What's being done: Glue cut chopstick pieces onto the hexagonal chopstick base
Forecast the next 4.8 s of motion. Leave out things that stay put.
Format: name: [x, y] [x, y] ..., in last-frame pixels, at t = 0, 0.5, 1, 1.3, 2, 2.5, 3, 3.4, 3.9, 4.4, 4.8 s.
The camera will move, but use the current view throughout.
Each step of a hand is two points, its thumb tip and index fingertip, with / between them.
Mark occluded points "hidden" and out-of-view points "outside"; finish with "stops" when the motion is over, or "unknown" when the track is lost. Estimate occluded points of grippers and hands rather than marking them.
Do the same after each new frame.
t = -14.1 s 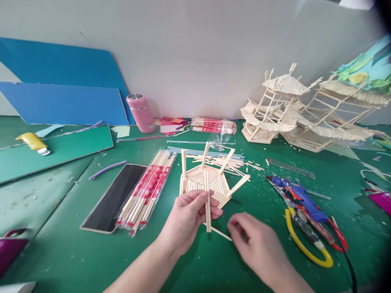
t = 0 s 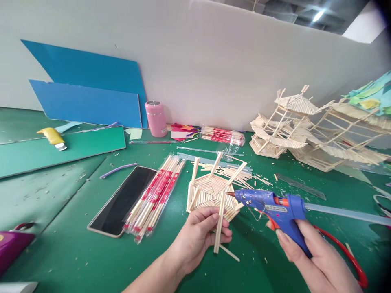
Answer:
glued bundle of chopstick pieces: [220, 222] [218, 219] [223, 226] [223, 227] [223, 228] [219, 218] [216, 213] [217, 214] [216, 215] [219, 219] [218, 220]
single cut chopstick piece: [226, 250] [226, 250] [226, 250] [226, 250] [226, 250] [226, 250] [218, 247] [224, 249] [254, 244] [233, 228] [230, 225]
blue hot glue gun: [279, 210] [281, 212] [283, 214] [285, 215] [305, 214] [315, 214] [317, 221] stops
left hand: [222, 215]/[225, 215] [220, 212]/[223, 212] [224, 217]/[228, 218] [225, 219]/[229, 219] [224, 218]/[229, 221] [220, 212]/[223, 209] [217, 208]/[221, 205] [218, 208]/[221, 206] [217, 208]/[220, 205] [219, 212]/[224, 212] [218, 211]/[223, 210]

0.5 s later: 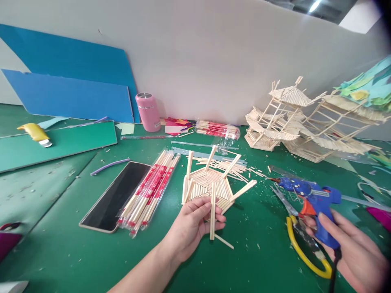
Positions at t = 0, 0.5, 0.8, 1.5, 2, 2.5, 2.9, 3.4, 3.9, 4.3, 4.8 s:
glued bundle of chopstick pieces: [213, 211] [217, 217] [217, 218] [217, 219] [213, 210] [210, 205] [211, 205] [210, 207] [213, 210] stops
single cut chopstick piece: [221, 238] [221, 238] [221, 238] [221, 238] [221, 238] [213, 237] [218, 238] [247, 233] [226, 218] [223, 216] [218, 214]
blue hot glue gun: [273, 201] [275, 203] [276, 204] [295, 203] [305, 202] [306, 208] stops
left hand: [214, 204]/[217, 204] [218, 209]/[223, 209] [219, 210]/[223, 210] [218, 210]/[223, 212] [214, 203]/[217, 201] [211, 200]/[215, 197] [212, 200]/[215, 198] [211, 199]/[214, 197] [213, 203]/[218, 203] [213, 203]/[217, 201] [213, 202]/[220, 198]

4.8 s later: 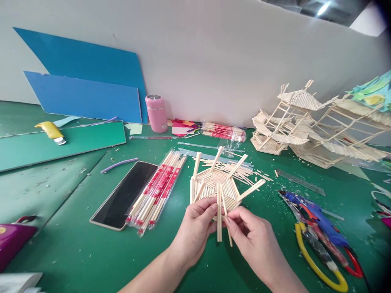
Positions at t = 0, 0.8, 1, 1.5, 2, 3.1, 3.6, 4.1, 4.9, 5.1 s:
glued bundle of chopstick pieces: [219, 212] [218, 210] [217, 211] [217, 211] [217, 210] [217, 215] [230, 232] [241, 220] [235, 215] [234, 217]
single cut chopstick piece: [227, 216] [222, 214] [223, 214] [222, 214] [220, 212] [219, 215] hidden hidden hidden hidden
left hand: [222, 204]/[228, 201] [222, 204]/[227, 197] [221, 203]/[227, 197] [221, 203]/[226, 196] [220, 202]/[226, 196] [224, 205]/[229, 203] [235, 222]/[242, 224] [244, 233]/[252, 226] [243, 237]/[248, 226] [240, 234]/[244, 232]
right hand: [228, 220]/[226, 227] [223, 219]/[223, 226] [224, 217]/[223, 224] [223, 218]/[223, 225] [221, 217]/[221, 224] [224, 217]/[223, 223] [234, 210]/[228, 213] [240, 215]/[234, 213] [242, 193]/[239, 198] [246, 193]/[241, 194]

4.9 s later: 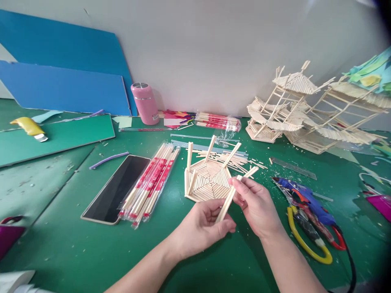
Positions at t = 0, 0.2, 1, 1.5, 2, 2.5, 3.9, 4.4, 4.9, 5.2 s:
glued bundle of chopstick pieces: [227, 203] [226, 205] [232, 200] [232, 198] [227, 197] [224, 202] [233, 196] [249, 225] [261, 259] [234, 253]
left hand: [235, 223]/[241, 213] [232, 221]/[237, 219] [234, 218]/[239, 223] [232, 213]/[237, 213] [216, 199]/[228, 201] [219, 200]/[228, 216] [229, 209]/[234, 220] [241, 231]/[242, 250] [246, 266]/[240, 275] [241, 266]/[227, 252]
right hand: [234, 182]/[231, 186] [238, 182]/[234, 183] [241, 183]/[235, 184] [240, 184]/[234, 189] [237, 174]/[234, 177] [235, 173]/[230, 178] [238, 188]/[229, 188] unknown

